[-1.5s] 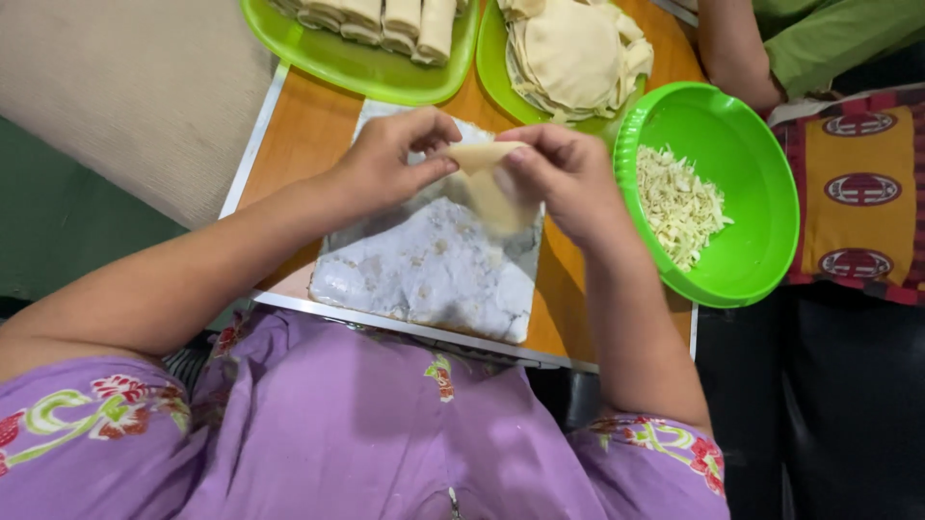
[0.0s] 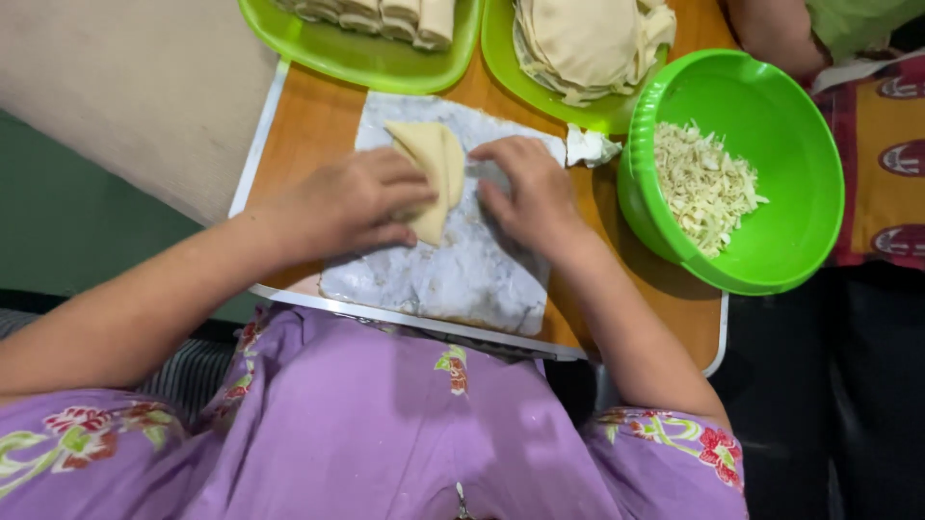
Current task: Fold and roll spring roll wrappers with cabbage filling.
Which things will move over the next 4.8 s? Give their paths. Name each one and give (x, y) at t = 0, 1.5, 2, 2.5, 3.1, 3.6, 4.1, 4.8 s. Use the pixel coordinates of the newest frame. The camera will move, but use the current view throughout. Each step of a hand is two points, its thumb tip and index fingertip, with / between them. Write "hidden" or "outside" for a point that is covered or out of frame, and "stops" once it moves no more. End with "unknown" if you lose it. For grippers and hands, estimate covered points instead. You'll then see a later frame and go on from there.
round pale spring roll wrapper: (431, 173) (523, 121) (465, 187) (456, 202) (459, 198) (455, 196) (449, 197) (467, 216)
left hand: (413, 245)/(433, 197) (468, 93)/(474, 91) (424, 162)/(431, 132) (445, 158)/(431, 149) (430, 155)/(454, 127) (453, 129)/(449, 101) (446, 130)/(440, 90) (457, 110)/(463, 71)
right hand: (486, 175)/(482, 150) (576, 122)/(565, 119) (530, 155)/(528, 139) (480, 153)/(492, 147) (499, 145)/(501, 128) (498, 143)/(498, 126) (476, 161)/(476, 148) (724, 193)/(763, 142)

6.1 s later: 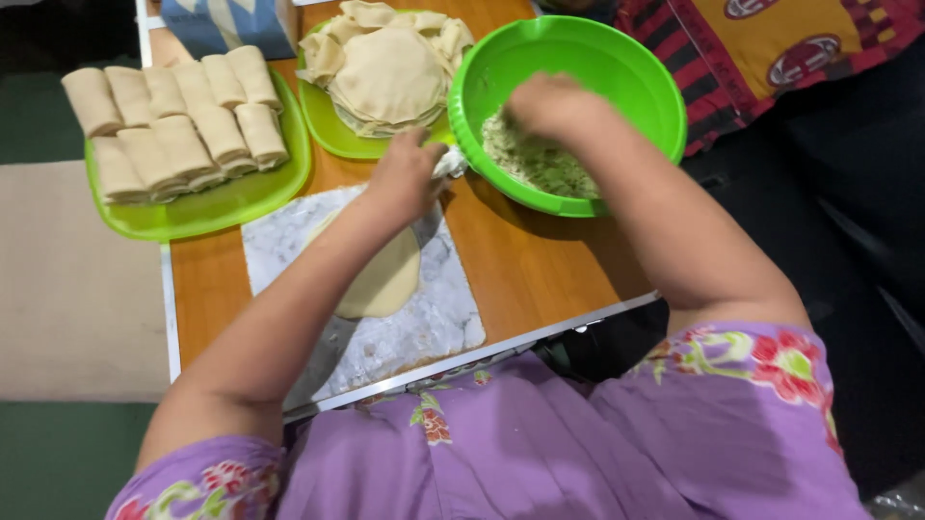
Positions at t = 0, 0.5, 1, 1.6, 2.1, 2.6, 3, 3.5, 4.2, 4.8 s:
crumpled white tissue: (449, 163) (442, 138) (384, 89) (384, 80) (336, 96) (358, 103) (360, 94) (352, 121) (343, 92) (339, 79)
left hand: (443, 184)/(443, 149) (439, 139)/(436, 134) (361, 78)/(376, 91) (335, 83)/(353, 82) (304, 81)/(315, 38) (333, 99)/(343, 71) (320, 91)/(346, 64) (339, 101)/(356, 82) (310, 93)/(328, 56) (315, 93)/(319, 46)
right hand: (530, 139)/(516, 120) (577, 101)/(546, 102) (360, 118)/(343, 34) (381, 90)/(373, 73) (337, 129)/(300, 82) (345, 125)/(351, 105) (360, 92)/(357, 82) (337, 129)/(343, 116) (330, 115)/(327, 98) (327, 121)/(296, 71)

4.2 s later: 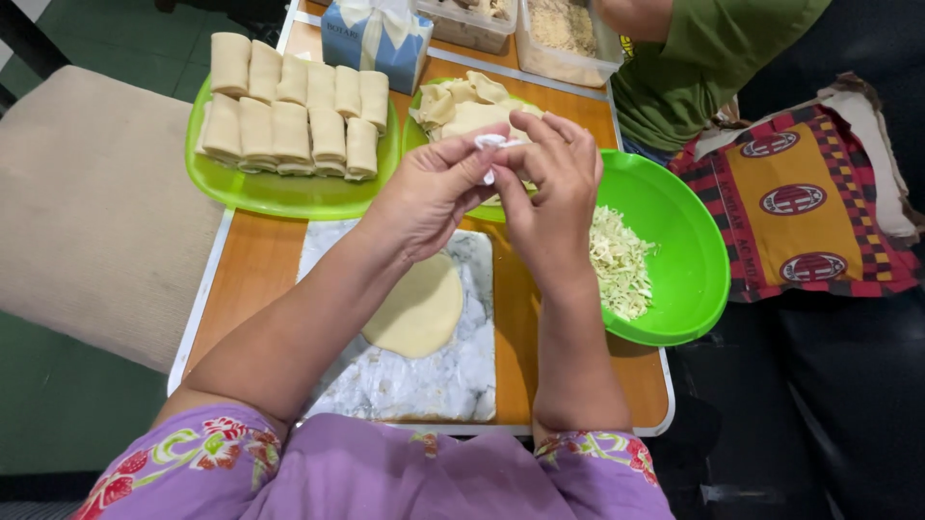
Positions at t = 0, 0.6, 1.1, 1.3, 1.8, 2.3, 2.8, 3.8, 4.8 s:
crumpled white tissue: (490, 153) (494, 144) (525, 124) (489, 116) (464, 158) (433, 198) (439, 191) (524, 166) (512, 299)
left hand: (481, 148)/(501, 127) (484, 149)/(500, 118) (433, 105)/(498, 110) (447, 123)/(493, 123) (399, 105)/(508, 110) (383, 111)/(483, 111) (431, 115)/(502, 105) (513, 173)/(536, 166) (522, 280)/(523, 262)
right hand: (492, 170)/(498, 158) (492, 174)/(498, 134) (533, 151)/(540, 135) (503, 169)/(497, 123) (473, 180)/(472, 161) (439, 221)/(440, 203) (448, 214)/(440, 193) (528, 188)/(549, 189) (529, 296)/(531, 279)

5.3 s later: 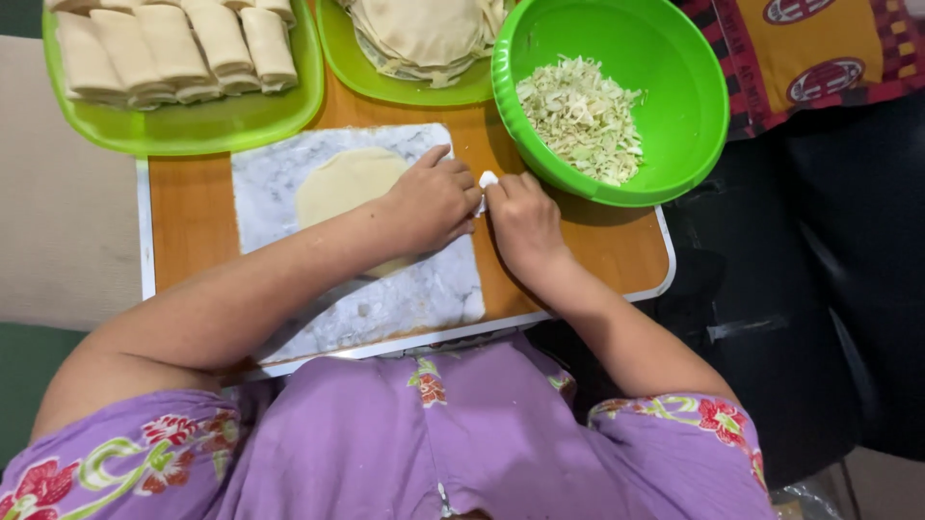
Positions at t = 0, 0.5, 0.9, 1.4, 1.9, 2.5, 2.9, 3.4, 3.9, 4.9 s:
crumpled white tissue: (486, 188) (453, 239) (458, 195) (466, 131) stops
clump of shredded cabbage: hidden hidden hidden hidden hidden (595, 39) hidden hidden hidden (614, 84)
left hand: (471, 229)/(469, 204) (445, 125)/(450, 114) (471, 103)/(473, 79) (223, 217)/(213, 182) (233, 232)/(216, 197) (231, 211)/(198, 170) (203, 205)/(165, 169) (206, 208)/(171, 167) (206, 214)/(171, 177) (211, 218)/(181, 185)
right hand: (496, 201)/(494, 199) (468, 247)/(455, 239) (446, 143)/(441, 126) (487, 142)/(475, 105) (544, 119)/(566, 45) (580, 73)/(581, 40) (616, 73)/(590, 53) (606, 127)/(598, 104) (538, 152)/(508, 74) (605, 94)/(615, 83)

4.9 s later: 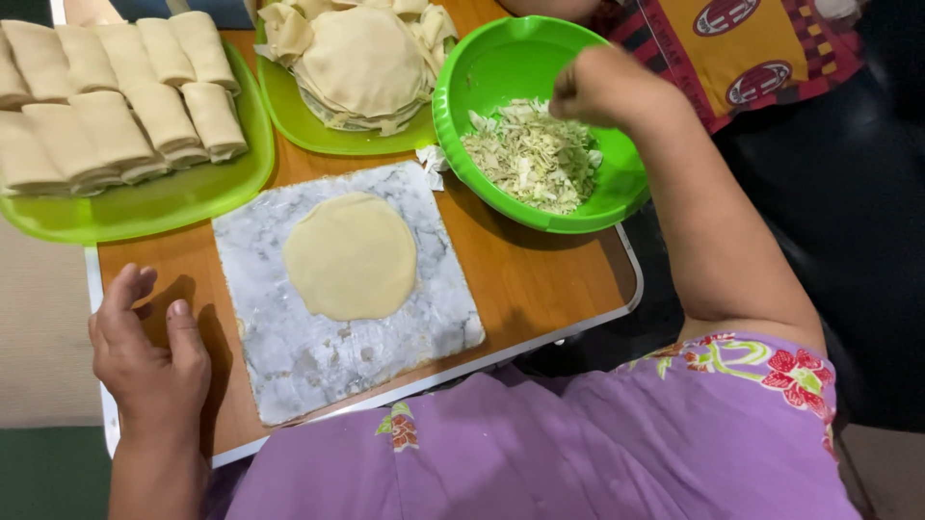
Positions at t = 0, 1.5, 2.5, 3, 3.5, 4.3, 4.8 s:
clump of shredded cabbage: (561, 107) (565, 78) (307, 276) (299, 279) (296, 283) (297, 283) (311, 284)
left hand: (174, 309)/(136, 284) (181, 314)/(133, 286) (301, 274)/(294, 247) (313, 312)/(304, 256) (320, 303)/(306, 253) (334, 304)/(311, 249) (344, 297)/(316, 234)
right hand: (553, 118)/(561, 105) (562, 89)/(558, 78) (330, 280)/(317, 270) (342, 291)/(307, 262) (336, 269)/(328, 255) (358, 273)/(332, 251) (340, 267)/(337, 255)

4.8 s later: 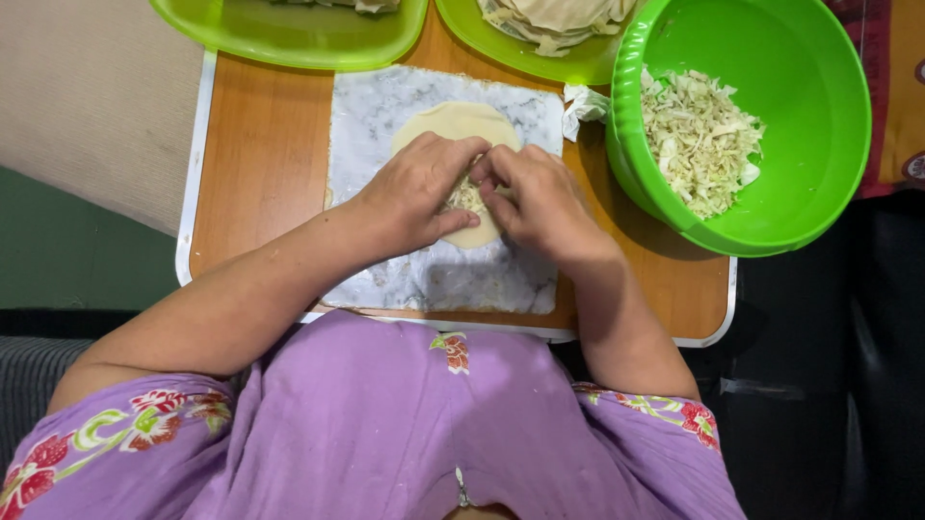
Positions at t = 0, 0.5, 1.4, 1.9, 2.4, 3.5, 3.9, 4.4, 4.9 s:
small pinch of shredded cabbage: hidden hidden hidden hidden hidden (755, 90) (761, 93) (497, 166) (460, 192)
left hand: (471, 222)/(486, 146) (487, 226)/(512, 164) (481, 196)/(504, 139) (474, 191)/(504, 139) (469, 188)/(501, 136) (463, 181)/(495, 131) (463, 177)/(493, 128) (451, 209)/(468, 121) (449, 213)/(448, 176)
right hand: (483, 191)/(487, 177) (731, 118)/(725, 105) (751, 120)/(758, 113) (774, 141)/(741, 120) (694, 156)/(692, 130) (764, 85)/(764, 78) (769, 86)/(779, 57) (510, 161)/(502, 147) (462, 191)/(460, 176)

